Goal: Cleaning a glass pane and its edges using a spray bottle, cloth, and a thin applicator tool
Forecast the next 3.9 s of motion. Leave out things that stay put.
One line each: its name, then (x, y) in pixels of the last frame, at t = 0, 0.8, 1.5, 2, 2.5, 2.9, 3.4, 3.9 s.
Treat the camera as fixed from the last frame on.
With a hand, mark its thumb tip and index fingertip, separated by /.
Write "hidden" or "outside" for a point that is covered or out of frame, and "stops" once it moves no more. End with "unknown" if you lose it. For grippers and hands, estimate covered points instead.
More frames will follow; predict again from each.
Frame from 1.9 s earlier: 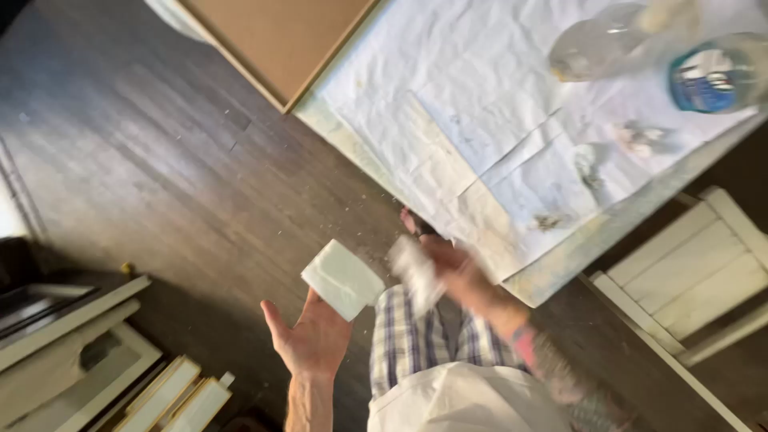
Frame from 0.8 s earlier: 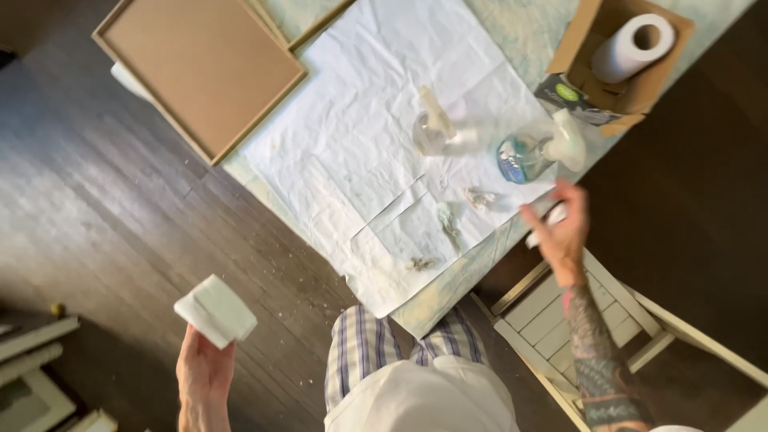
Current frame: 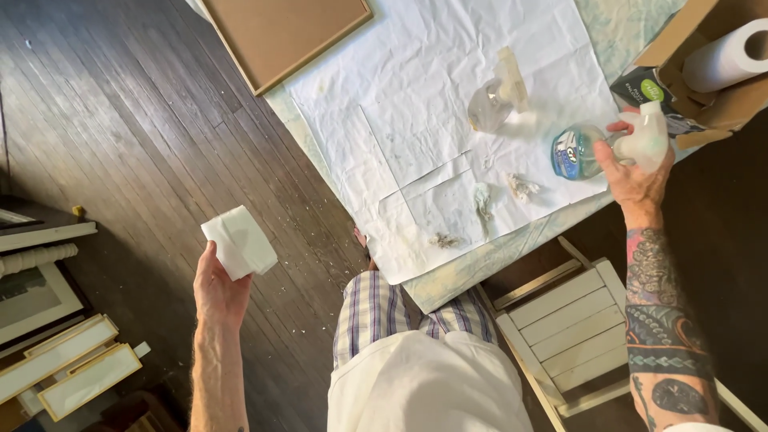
clear glass pane: (322, 214) (310, 220) (309, 218) (315, 216) (321, 213) (313, 209) (307, 207) (293, 200)
crumpled white wiping tissue: hidden hidden hidden hidden (647, 175) (484, 211) (380, 136) (351, 125)
blue Cif spray bottle: (595, 150) (562, 190) (511, 242) (609, 192) (601, 139) (607, 148) stops
damp blue-green wad: (484, 204) (484, 204) (484, 204) (484, 204) (484, 204) (482, 194) (374, 128) (353, 112)
right hand: (593, 141)/(623, 115) (540, 177)/(543, 194) (467, 260)/(459, 241) (618, 171)/(616, 170) (604, 154)/(631, 139) (470, 207)/(482, 193) (369, 134)/(367, 125) (337, 120)/(338, 116)

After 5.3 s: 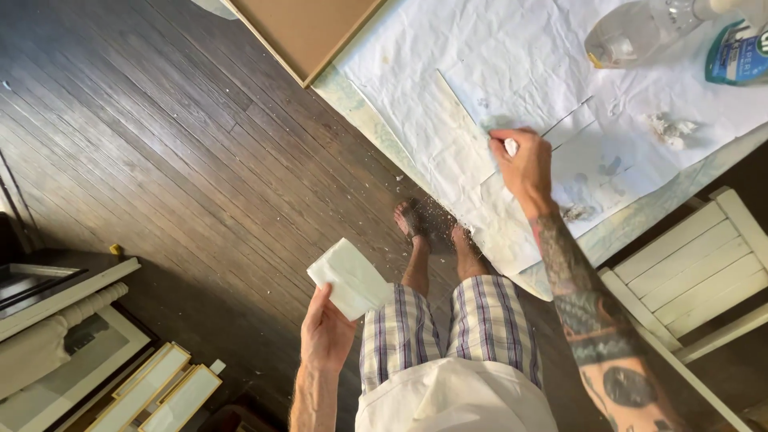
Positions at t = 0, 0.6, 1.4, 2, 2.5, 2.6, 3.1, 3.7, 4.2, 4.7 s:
crumpled white wiping tissue: (510, 146) (476, 234) (526, 207) (425, 366) (485, 239) (527, 200) (525, 187) (523, 169) (519, 174) (504, 161)
damp blue-green wad: (492, 125) (436, 215) (500, 188) (377, 344) (476, 219) (516, 173) (374, 298) (491, 167) (493, 144) (489, 129)
right hand: (485, 145)/(485, 138) (458, 216)/(452, 219) (496, 204)/(498, 198) (409, 359)/(387, 346) (479, 233)/(472, 221) (512, 198)/(508, 189) (401, 302)/(383, 291) (490, 169)/(492, 156) (505, 168)/(506, 153) (500, 156)/(488, 141)

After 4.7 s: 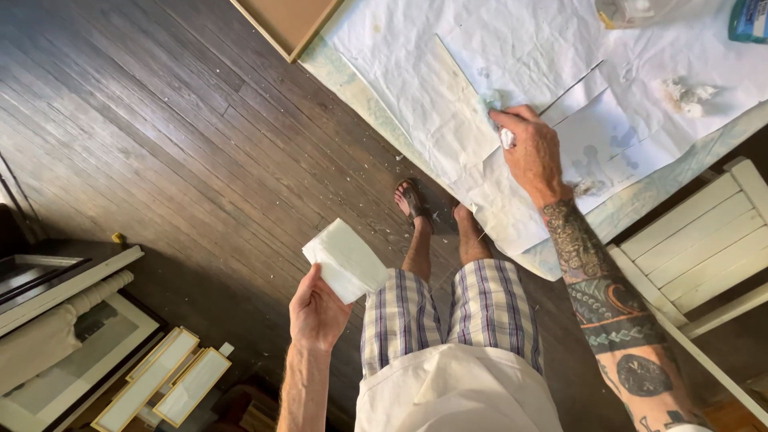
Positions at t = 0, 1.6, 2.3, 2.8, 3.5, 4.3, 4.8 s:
clear glass pane: (414, 192) (402, 189) (403, 202) (412, 198) (404, 195) (396, 188) (395, 186)
folded white paper towel: (344, 259) (341, 260) (344, 250) (329, 261) (332, 263) (333, 261) (343, 248)
crumpled white wiping tissue: (506, 137) (343, 177) (290, 317) (646, 200) (512, 125) (443, 40) (194, 259)
damp blue-green wad: (491, 103) (293, 138) (197, 292) (628, 148) (579, 132) stops
left hand: (314, 262)/(331, 257) (315, 270)/(330, 247) (317, 282)/(329, 258) (292, 280)/(313, 248) (295, 282)/(317, 252) (295, 281)/(324, 250) (272, 287)/(303, 256)
right hand: (503, 132)/(490, 116) (336, 175)/(306, 169) (267, 311)/(235, 291) (661, 165)/(637, 161) (495, 136)/(501, 117) (439, 57)/(433, 38) (247, 243)/(223, 237)

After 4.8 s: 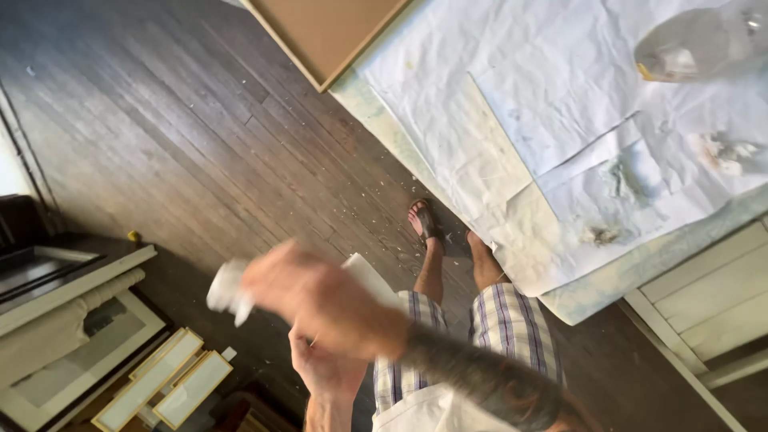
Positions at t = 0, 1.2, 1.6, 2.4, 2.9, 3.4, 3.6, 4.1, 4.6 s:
clear glass pane: (430, 222) (426, 227) (426, 231) (430, 228) (425, 231) (434, 242) (428, 233) (435, 232) (435, 238)
folded white paper towel: (372, 281) (357, 295) (361, 292) (358, 299) (358, 306) (365, 313) (359, 303) stops
crumpled white wiping tissue: (230, 289) (433, 115) (215, 322) (414, 165) (348, 241) (434, 199) (434, 202) (399, 246) (507, 207)
left hand: (300, 316)/(331, 286) (282, 314)/(344, 276) (283, 312)/(343, 273) (281, 314)/(347, 277) (278, 316)/(344, 279) (279, 322)/(352, 282) (273, 323)/(347, 281) (272, 323)/(349, 281) (270, 332)/(347, 284)
right hand: (283, 276)/(259, 268) (453, 166)/(452, 155) (260, 299)/(233, 302) (441, 170)/(420, 170) (383, 243)/(377, 231) (453, 209)/(447, 196) (462, 210)/(457, 210) (445, 243)/(414, 254) (488, 223)/(466, 236)

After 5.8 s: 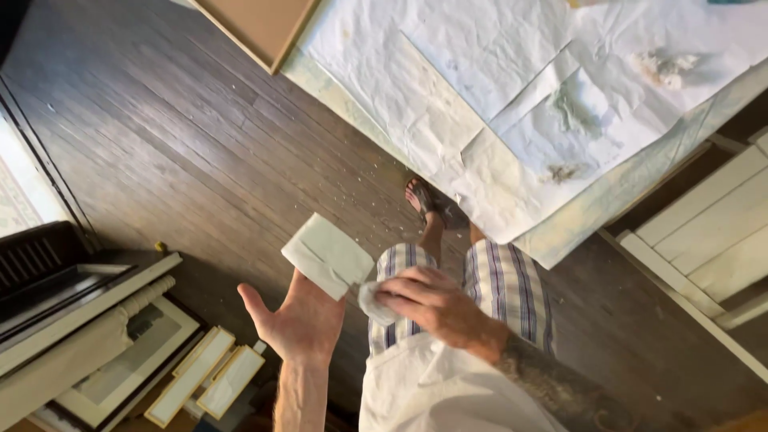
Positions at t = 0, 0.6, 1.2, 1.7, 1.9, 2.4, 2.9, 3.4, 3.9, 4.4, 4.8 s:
clear glass pane: (386, 190) (386, 195) (395, 187) (394, 181) (396, 178) (398, 181) (390, 175) (385, 184) (377, 177) stops
crumpled white wiping tissue: (377, 302) (475, 256) (482, 121) (456, 104) (480, 118) (525, 124) (500, 138) (406, 232) (360, 270) (395, 269) (390, 297)
right hand: (401, 275)/(392, 266) (485, 259)/(465, 243) (489, 138)/(495, 123) (471, 116)/(453, 107) (500, 130)/(478, 125) (524, 139)/(522, 126) (499, 160)/(490, 149) (419, 256)/(408, 240) (398, 260)/(377, 264) (414, 274)/(403, 273) (402, 297)/(396, 299)

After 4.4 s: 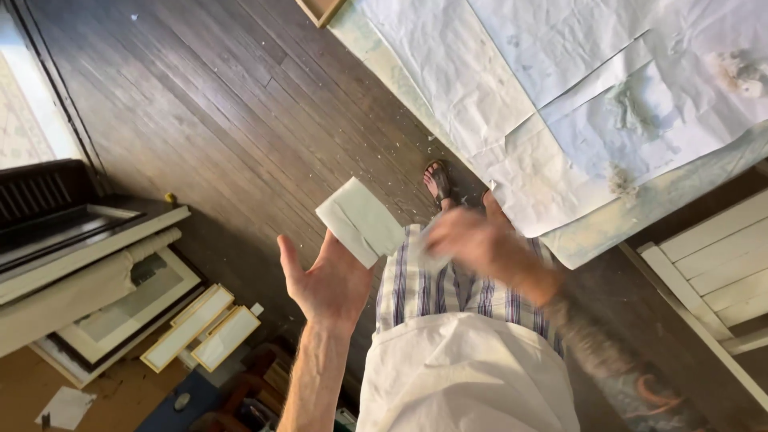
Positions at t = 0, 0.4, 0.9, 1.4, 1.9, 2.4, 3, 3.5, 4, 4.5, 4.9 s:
clear glass pane: (426, 150) (425, 151) (428, 157) (429, 155) (425, 155) (419, 156) (425, 157) (431, 166) (443, 166) stops
crumpled white wiping tissue: (426, 250) (418, 277) (491, 171) (375, 228) (490, 30) (277, 128) (494, 291) hidden hidden hidden hidden
left hand: (276, 239)/(345, 197) (278, 239)/(344, 201) (283, 239)/(345, 204) (283, 238)/(356, 203) (285, 247)/(349, 204) (292, 247)/(348, 201) (267, 237)/(339, 196) (277, 239)/(349, 194) (280, 238)/(357, 191) (283, 233)/(364, 188) (281, 231)/(364, 190)
right hand: (445, 257)/(434, 255) (431, 279)/(424, 279) (492, 188)/(482, 173) (422, 229)/(395, 213) (460, 83)/(447, 54) (308, 144)/(289, 121) (504, 256)/(479, 260) (416, 294)/(423, 295) (424, 289)/(434, 294) (424, 293)/(446, 299) (420, 288)/(439, 294)

